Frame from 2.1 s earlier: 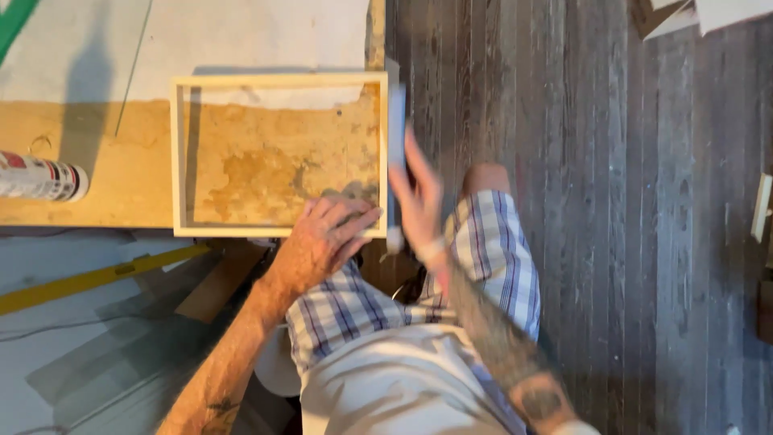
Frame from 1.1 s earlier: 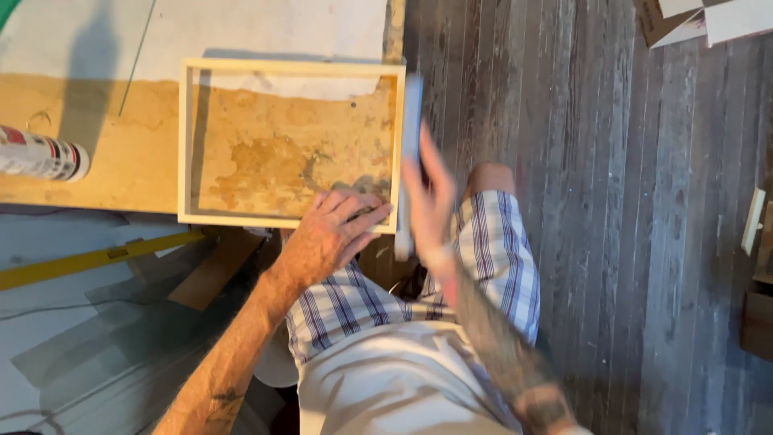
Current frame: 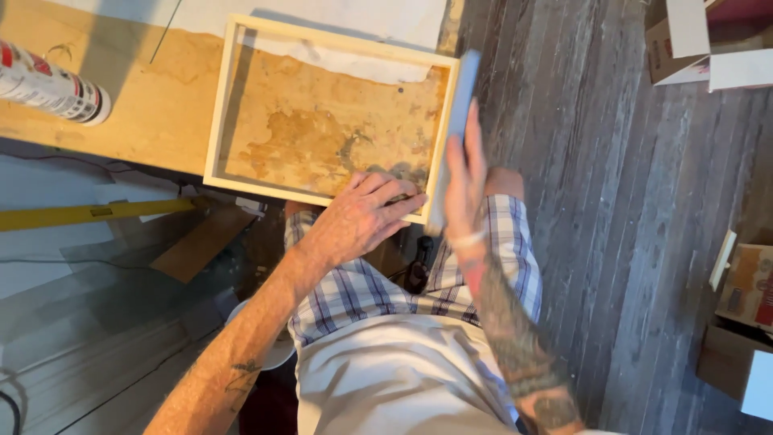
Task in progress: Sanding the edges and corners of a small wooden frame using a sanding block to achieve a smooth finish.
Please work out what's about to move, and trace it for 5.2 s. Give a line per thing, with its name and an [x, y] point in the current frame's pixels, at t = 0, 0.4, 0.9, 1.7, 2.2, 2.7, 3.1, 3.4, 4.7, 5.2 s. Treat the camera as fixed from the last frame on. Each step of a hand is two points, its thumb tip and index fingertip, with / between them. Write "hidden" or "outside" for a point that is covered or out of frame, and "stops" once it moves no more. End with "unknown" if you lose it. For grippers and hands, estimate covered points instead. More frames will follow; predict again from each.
small wooden frame: [332, 120] [337, 121] [344, 124] [342, 125] [344, 123] [345, 125] [336, 128] [337, 126] [334, 122] [340, 149]
blue-gray sanding block: [454, 141] [455, 142] [451, 151] [442, 188] [451, 159] [462, 104] [435, 241] [465, 107] [434, 223] [562, 143]
left hand: [411, 221]/[422, 202] [408, 222]/[421, 201] [405, 224]/[422, 200] [404, 226]/[420, 203] [408, 224]/[423, 201] [410, 222]/[430, 201] [404, 226]/[418, 205] [410, 226]/[423, 205] [410, 223]/[405, 214] [429, 252]/[439, 205]
right hand: [453, 137]/[475, 101] [453, 142]/[473, 106] [448, 151]/[469, 116] [438, 188]/[458, 155] [446, 158]/[469, 126] [461, 104]/[482, 70] [432, 230]/[452, 196] [462, 102]/[481, 72] [428, 251]/[435, 218] [582, 136]/[597, 95]

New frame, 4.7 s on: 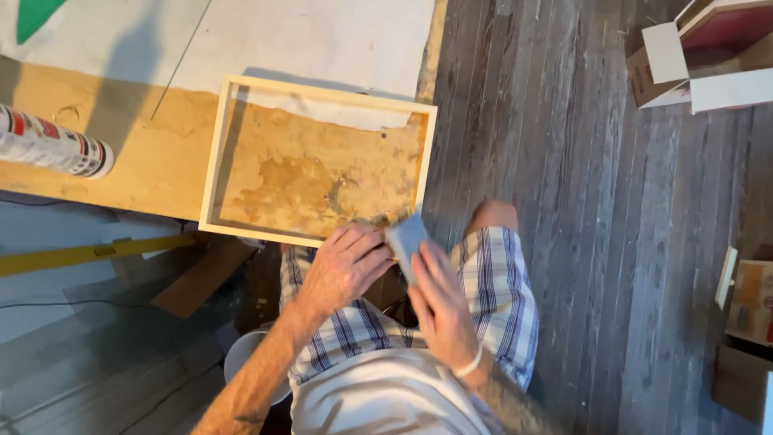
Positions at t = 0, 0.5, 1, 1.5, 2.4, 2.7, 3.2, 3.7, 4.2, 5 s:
small wooden frame: [319, 167] [324, 193] [384, 230] [376, 196] [365, 154] [298, 143] [289, 153] [300, 155] [284, 167] [296, 159]
blue-gray sanding block: [417, 260] [533, 182] [556, 244] [553, 270] [497, 284] [498, 273] [399, 256] [406, 212] [402, 241] [360, 276]
left hand: [395, 260]/[389, 251] [413, 289]/[420, 243] outside/[433, 301] [421, 406]/[416, 275] [423, 400]/[414, 260] [410, 366]/[398, 235] [397, 361]/[415, 277] [391, 356]/[387, 241] [362, 379]/[393, 231] [346, 360]/[379, 301]
right hand: [413, 287]/[417, 255] [549, 176]/[562, 136] [581, 245]/[589, 183] [563, 305]/[554, 274] [490, 312]/[489, 250] [485, 355]/[569, 287] [431, 341]/[421, 300] [437, 300]/[428, 257] [428, 308]/[421, 289] [405, 344]/[376, 311]

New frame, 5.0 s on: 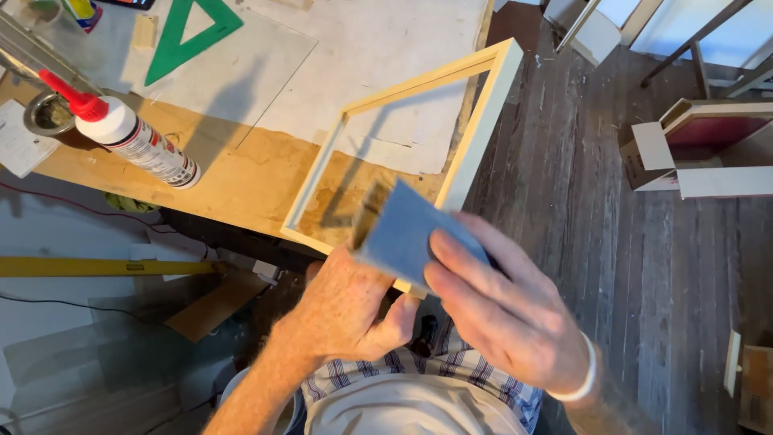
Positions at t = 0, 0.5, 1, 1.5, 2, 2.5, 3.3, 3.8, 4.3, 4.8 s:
small wooden frame: [393, 167] [396, 174] [379, 172] [395, 172] [395, 179] [386, 163] [436, 180] [366, 207] [370, 203] [376, 201]
blue-gray sanding block: [425, 248] [447, 197] [444, 235] [416, 241] [457, 193] [460, 311] [573, 293] [485, 300] [456, 287] [443, 279]
left hand: [415, 300]/[431, 275] [429, 303]/[441, 249] [405, 301]/[435, 230] [409, 296]/[424, 278] [412, 300]/[435, 220] [382, 312]/[415, 220] [422, 338]/[455, 249] [425, 296]/[431, 257] [420, 292]/[434, 264] [435, 287]/[441, 248]
right hand: [452, 303]/[438, 268] [461, 260]/[461, 227] [468, 294]/[458, 262] [435, 301]/[426, 262] [474, 245]/[467, 211] [494, 383]/[468, 338] [591, 320]/[623, 281] [497, 296]/[506, 268] [463, 279]/[471, 256] [443, 273]/[457, 247]

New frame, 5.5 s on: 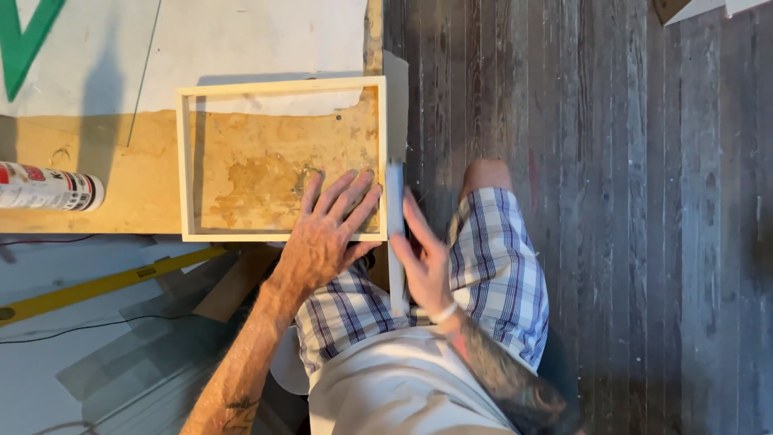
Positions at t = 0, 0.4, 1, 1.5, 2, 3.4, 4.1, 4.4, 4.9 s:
blue-gray sanding block: [396, 238] [395, 243] [395, 204] [394, 244] [395, 205] [395, 240] [395, 205] [394, 178] [394, 207]
right hand: [393, 235]/[404, 197] [392, 242]/[404, 205] [388, 200]/[401, 166] [387, 230]/[403, 197] [388, 192]/[401, 164] [386, 240]/[400, 208] [384, 201]/[395, 173] [387, 177]/[401, 145] [391, 206]/[400, 177]

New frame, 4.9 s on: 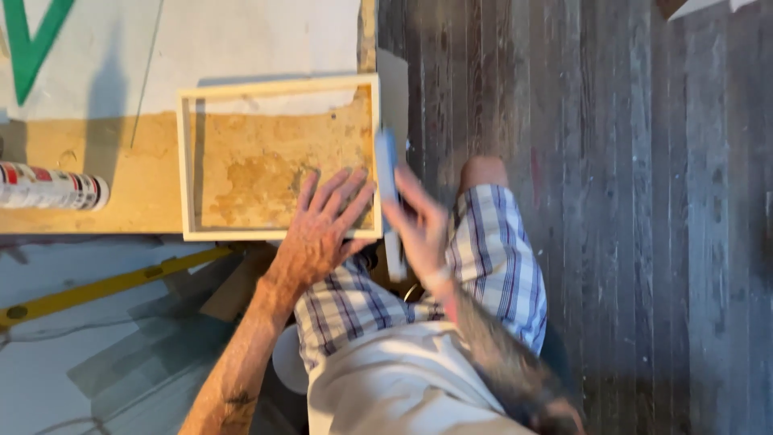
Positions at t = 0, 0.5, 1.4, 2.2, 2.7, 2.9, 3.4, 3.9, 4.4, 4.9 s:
blue-gray sanding block: [390, 203] [392, 242] [391, 253] [388, 116] [387, 151] [387, 194] [390, 239] [390, 234] [390, 219] [389, 184]
right hand: [387, 202]/[396, 173] [383, 240]/[398, 208] [390, 245]/[404, 212] [383, 107]/[396, 72] [383, 146]/[393, 112] [383, 189]/[391, 154] [382, 241]/[396, 205] [383, 232]/[395, 200] [386, 213]/[396, 183] [382, 179]/[394, 149]

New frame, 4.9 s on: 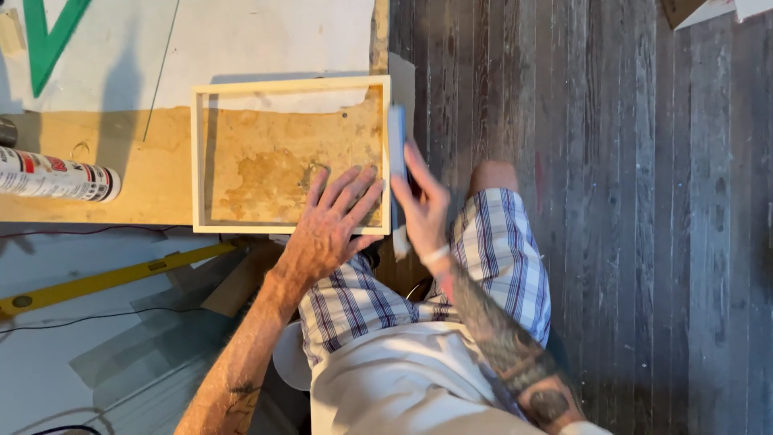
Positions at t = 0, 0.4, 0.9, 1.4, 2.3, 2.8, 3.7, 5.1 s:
blue-gray sanding block: [399, 181] [398, 197] [399, 182] [398, 230] [398, 247] [398, 242] [397, 142] [476, 133]
left hand: [382, 237]/[384, 182] [385, 240]/[383, 183] [385, 238]/[385, 181] [386, 240]/[384, 183] [385, 238]/[386, 182] [386, 236]/[384, 183] [383, 239]/[382, 182] [417, 164]/[378, 117]
right hand: [391, 176]/[404, 147] [394, 190]/[405, 160] [393, 179]/[406, 147] [393, 216]/[406, 187] [391, 233]/[409, 204] [391, 229]/[407, 200] [393, 129]/[406, 99] [475, 125]/[494, 95]

